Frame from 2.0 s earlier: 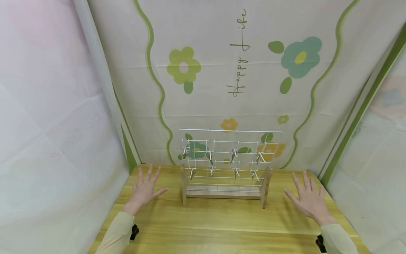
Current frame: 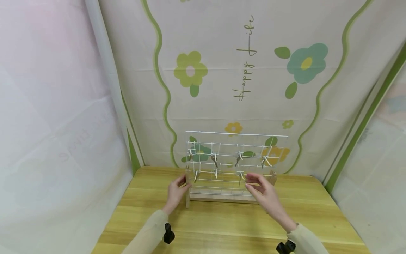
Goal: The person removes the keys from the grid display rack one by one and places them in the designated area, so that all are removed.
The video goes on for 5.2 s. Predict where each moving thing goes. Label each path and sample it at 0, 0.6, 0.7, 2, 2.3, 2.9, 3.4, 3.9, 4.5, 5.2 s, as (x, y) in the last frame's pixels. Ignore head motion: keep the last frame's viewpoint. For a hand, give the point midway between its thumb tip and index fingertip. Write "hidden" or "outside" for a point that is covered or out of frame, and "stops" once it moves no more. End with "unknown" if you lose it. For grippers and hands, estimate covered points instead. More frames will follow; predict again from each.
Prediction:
silver key with ring: (190, 157) (190, 157) (190, 157) (190, 157) (190, 157) (190, 157) (190, 157) (189, 160) (188, 164) (191, 177)
right hand: (247, 182) (227, 182) (224, 182) (193, 162) (194, 158) (192, 154) (192, 154) (190, 155) (189, 158) (193, 171)

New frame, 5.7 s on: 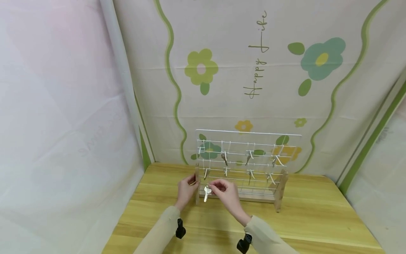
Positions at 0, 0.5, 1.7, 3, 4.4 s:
silver key with ring: (207, 193) (213, 209) (210, 220) stops
right hand: (209, 188) (214, 204) (212, 216) (212, 216) (228, 164)

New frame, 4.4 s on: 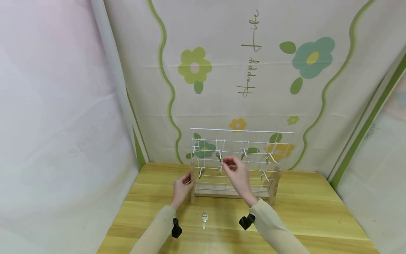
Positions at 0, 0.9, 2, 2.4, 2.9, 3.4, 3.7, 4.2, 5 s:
silver key with ring: (219, 157) (219, 157) (219, 157) (217, 159) (218, 164) (217, 172) (217, 186) (215, 207) (214, 219)
right hand: (222, 163) (220, 154) (221, 155) (221, 156) (221, 160) (220, 169) (219, 184) (219, 205) (217, 217)

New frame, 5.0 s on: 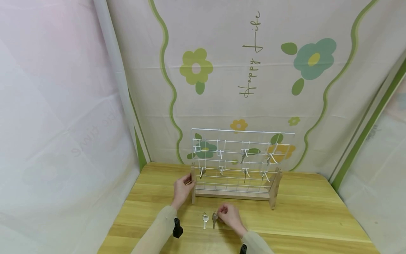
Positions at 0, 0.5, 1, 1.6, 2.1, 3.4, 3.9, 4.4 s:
right hand: (218, 217) (217, 218) (218, 219) (222, 215) (231, 194) (249, 154) (248, 155) (248, 159)

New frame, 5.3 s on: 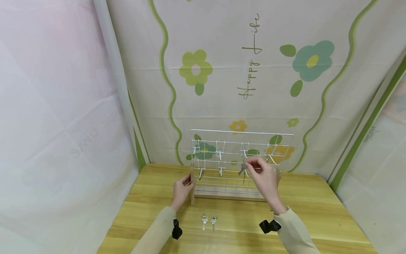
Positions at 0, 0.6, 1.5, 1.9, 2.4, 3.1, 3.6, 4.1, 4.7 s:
silver key with ring: (242, 168) (238, 184) (231, 207) (228, 217) (224, 221) stops
right hand: (247, 165) (241, 180) (231, 204) (228, 212) (225, 217) (222, 218) (222, 218) (223, 217) (234, 200)

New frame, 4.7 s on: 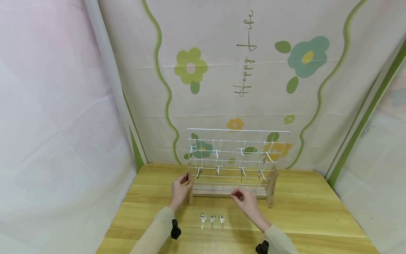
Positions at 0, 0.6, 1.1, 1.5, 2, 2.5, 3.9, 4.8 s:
silver key with ring: (265, 158) (265, 158) (265, 158) (265, 158) (265, 158) (265, 158) (271, 167) (254, 203)
right hand: (232, 198) (258, 179) (276, 163) (273, 157) (270, 156) (270, 157) (276, 167) (257, 201)

